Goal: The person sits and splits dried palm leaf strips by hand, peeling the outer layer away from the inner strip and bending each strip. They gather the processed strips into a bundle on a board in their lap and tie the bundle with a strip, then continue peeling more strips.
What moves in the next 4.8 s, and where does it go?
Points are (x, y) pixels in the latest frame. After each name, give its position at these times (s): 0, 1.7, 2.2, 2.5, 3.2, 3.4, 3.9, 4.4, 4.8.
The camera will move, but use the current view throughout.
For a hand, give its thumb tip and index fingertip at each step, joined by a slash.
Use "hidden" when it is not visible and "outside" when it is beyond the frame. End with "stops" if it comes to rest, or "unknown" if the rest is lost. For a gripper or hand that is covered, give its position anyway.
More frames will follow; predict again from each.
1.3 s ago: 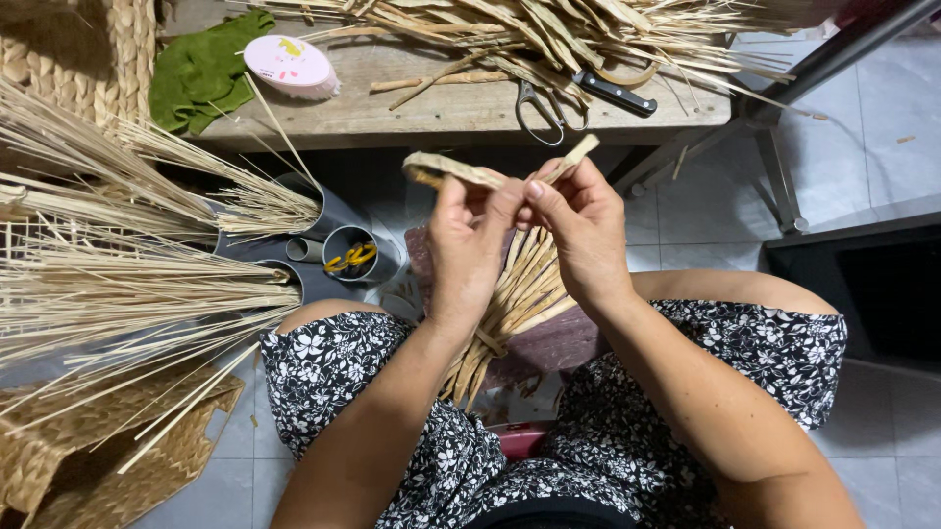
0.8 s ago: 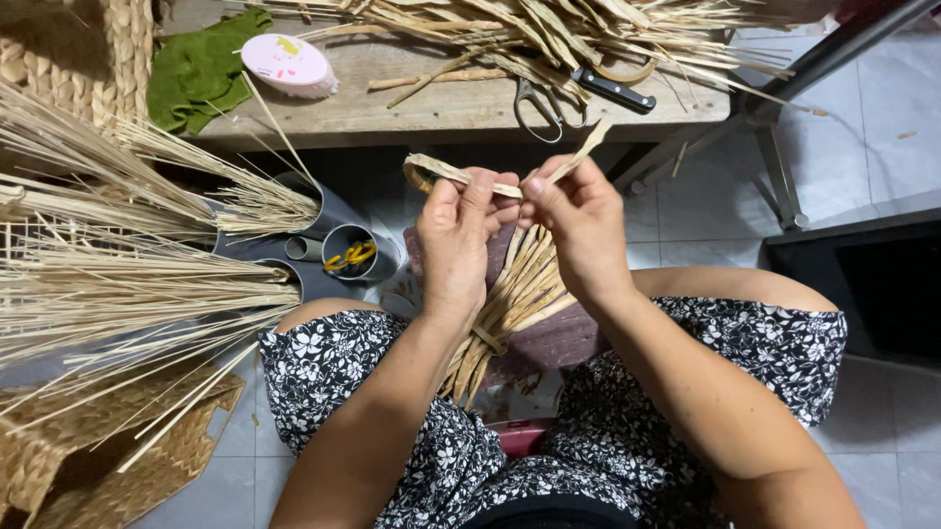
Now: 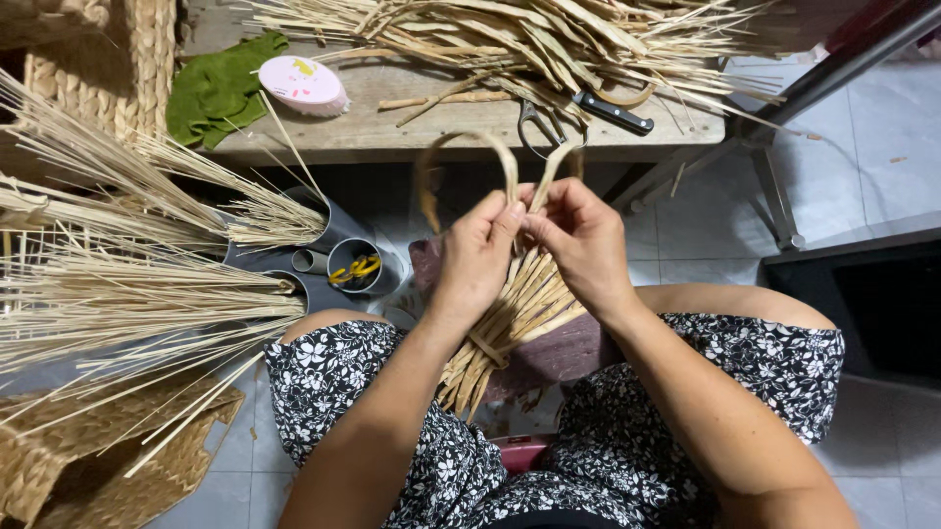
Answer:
dried palm leaf strip: hidden hidden (533, 236) (576, 200) (706, 158) (754, 142) (790, 146) (720, 170) (606, 209)
left hand: (517, 203)/(528, 189) (389, 167)/(393, 138) (544, 338)/(539, 315) (567, 330)/(555, 312) (406, 392)/(409, 363) (307, 333)/(317, 297) (441, 276)/(455, 268) (322, 258)/(326, 250) (590, 243)/(572, 229)

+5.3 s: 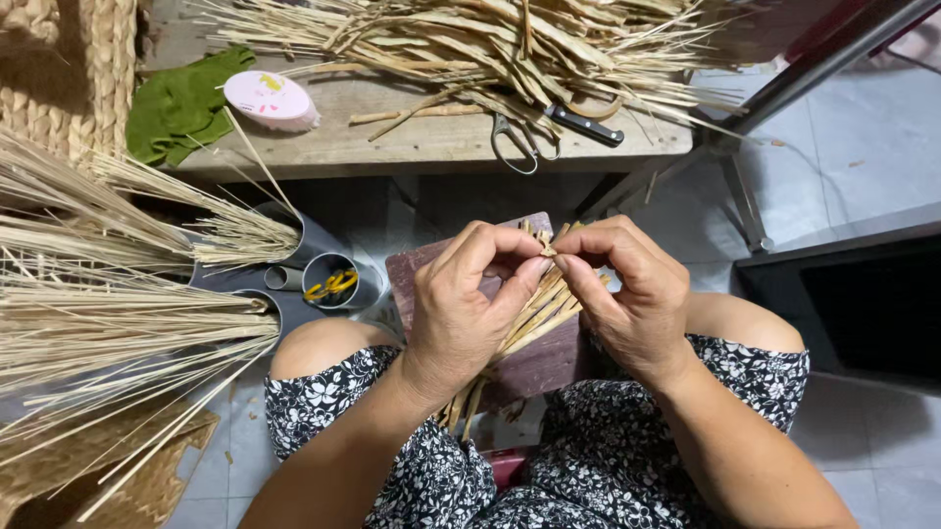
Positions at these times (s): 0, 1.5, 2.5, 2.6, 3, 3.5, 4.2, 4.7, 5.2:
dried palm leaf strip: (547, 248) (532, 245) (523, 227) (520, 225) (513, 217) (500, 219) (506, 226) (518, 217) (506, 220)
left hand: (544, 262)/(529, 249) (535, 257)/(522, 246) (495, 222)/(498, 218) (495, 222)/(494, 214) (480, 212)/(486, 207) (474, 214)/(477, 205) (490, 214)/(496, 209) (482, 212)/(483, 206) (484, 210)/(485, 210)
right hand: (562, 255)/(567, 244) (549, 241)/(551, 236) (553, 222)/(560, 211) (560, 223)/(564, 211) (565, 215)/(563, 202) (524, 247)/(542, 216) (567, 202)/(556, 202) (546, 214)/(543, 207) (531, 223)/(535, 207)

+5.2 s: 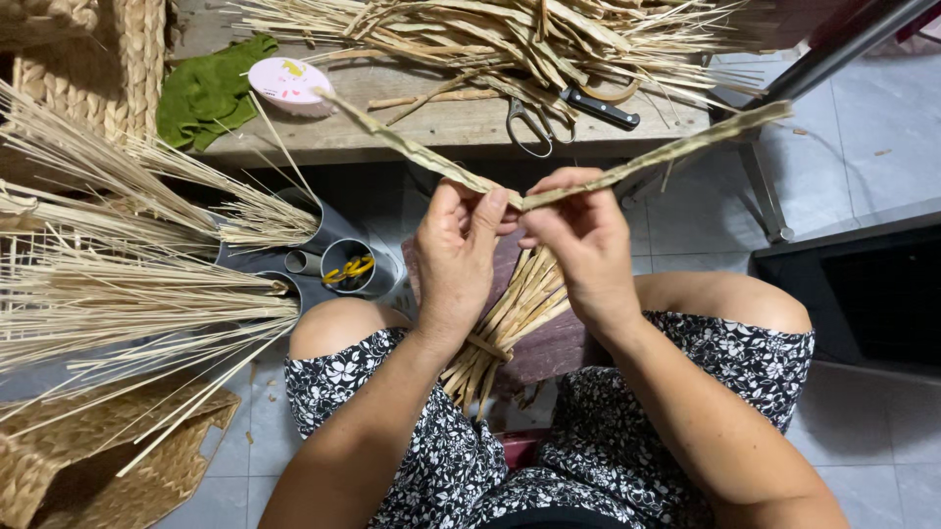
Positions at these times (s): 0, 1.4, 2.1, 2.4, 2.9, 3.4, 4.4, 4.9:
dried palm leaf strip: (520, 203) (522, 204) (526, 205) (519, 207) (525, 205) (516, 198) (524, 236) (541, 79)
left hand: (498, 193)/(499, 194) (499, 198)/(502, 195) (516, 203)/(516, 196) (498, 196)/(503, 199) (494, 195)/(500, 204) (438, 185)/(451, 193) (492, 219)/(499, 225) (343, 180)/(333, 171)
right hand: (545, 206)/(549, 191) (541, 208)/(545, 196) (561, 192)/(555, 191) (535, 211)/(543, 195) (551, 198)/(556, 190) (574, 191)/(584, 183) (523, 250)/(526, 219) (567, 102)/(566, 125)

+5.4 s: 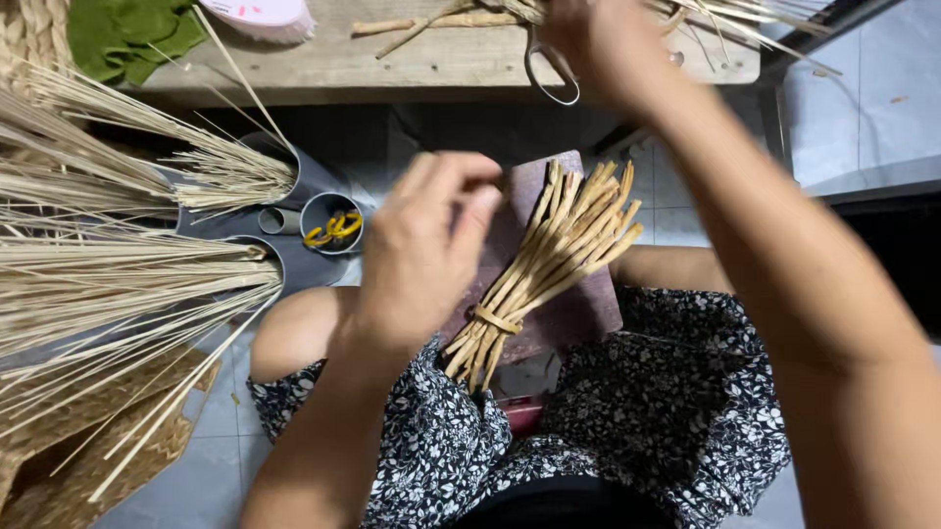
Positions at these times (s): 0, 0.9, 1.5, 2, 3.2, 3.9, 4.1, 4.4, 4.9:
dried palm leaf strip: hidden (544, 198) (623, 154) (598, 173) (589, 221) (583, 220) (582, 221) (583, 206) (568, 207)
left hand: (489, 199)/(486, 178) (499, 294)/(516, 268) (509, 263)/(510, 244) (598, 196)/(593, 181) (591, 230)/(580, 225) (583, 224)/(571, 214) (589, 226)/(575, 219) (596, 218)/(575, 191) (545, 188)/(546, 168)

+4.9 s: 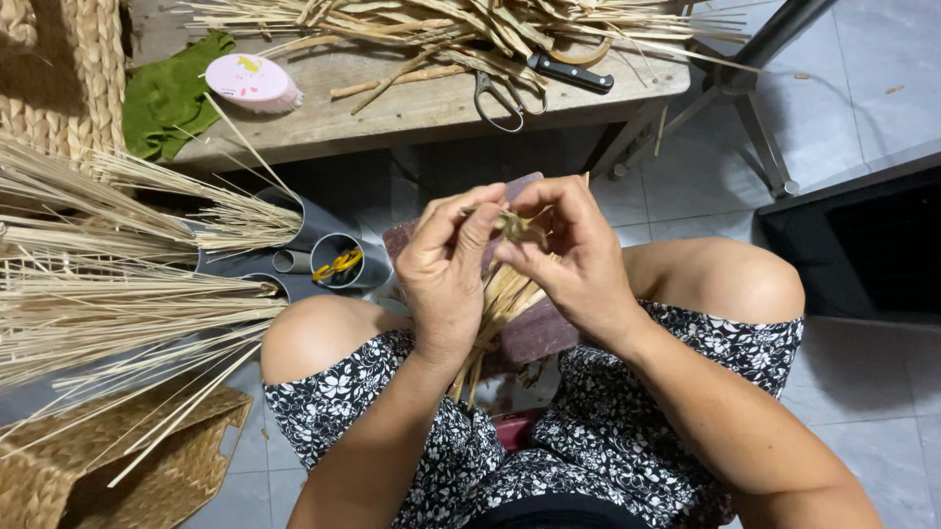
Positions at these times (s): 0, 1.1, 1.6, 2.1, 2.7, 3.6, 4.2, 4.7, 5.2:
dried palm leaf strip: (516, 226) (509, 201) (501, 193) (520, 197) (513, 206) (520, 203) (516, 208) (517, 207) (505, 213)
left hand: (490, 211)/(492, 194) (462, 188)/(482, 177) (480, 191)/(492, 178) (500, 201)/(499, 191) (478, 192)/(490, 188) (507, 201)/(505, 197) (494, 198)/(494, 196) (502, 204)/(503, 200) (479, 198)/(486, 202)
right hand: (514, 243)/(528, 208) (549, 190)/(550, 184) (553, 192)/(552, 181) (547, 191)/(549, 187) (538, 194)/(539, 185) (544, 190)/(543, 184) (533, 199)/(532, 197) (551, 189)/(547, 191) (564, 182)/(555, 181)

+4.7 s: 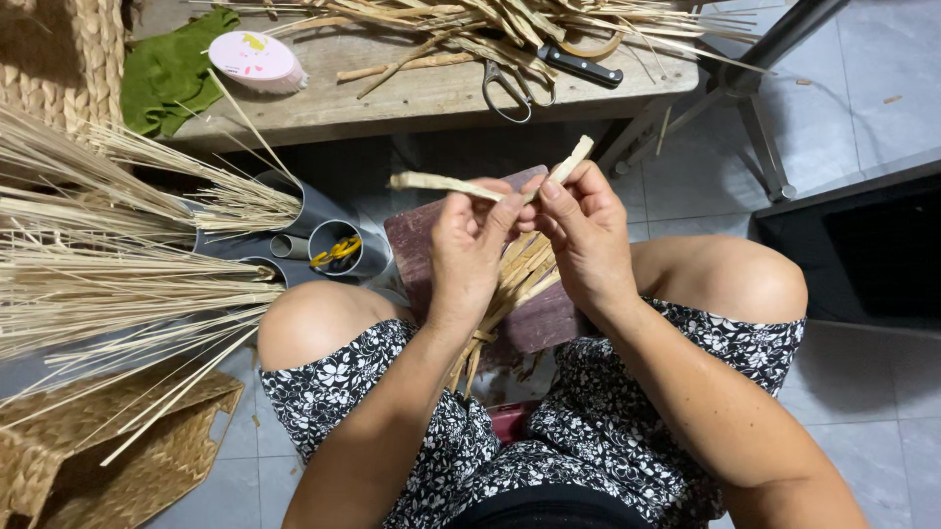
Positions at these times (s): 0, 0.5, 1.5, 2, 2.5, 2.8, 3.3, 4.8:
dried palm leaf strip: (522, 200) (509, 205) (475, 163) (511, 144) hidden hidden hidden hidden
dried palm leaf strip: hidden hidden hidden hidden hidden hidden (536, 213) (521, 187)
left hand: (507, 196)/(507, 192) (483, 189)/(491, 194) (511, 255)/(500, 253) (374, 134)/(363, 94) (462, 205)/(459, 173) (499, 276)/(500, 254) (502, 347)/(501, 319) (514, 194)/(497, 182)
right hand: (556, 183)/(553, 185) (570, 177)/(561, 175) (522, 261)/(507, 190) (561, 160)/(552, 162) (513, 72)/(518, 69) (574, 217)/(559, 201) (583, 152)/(583, 150) (533, 190)/(538, 176)

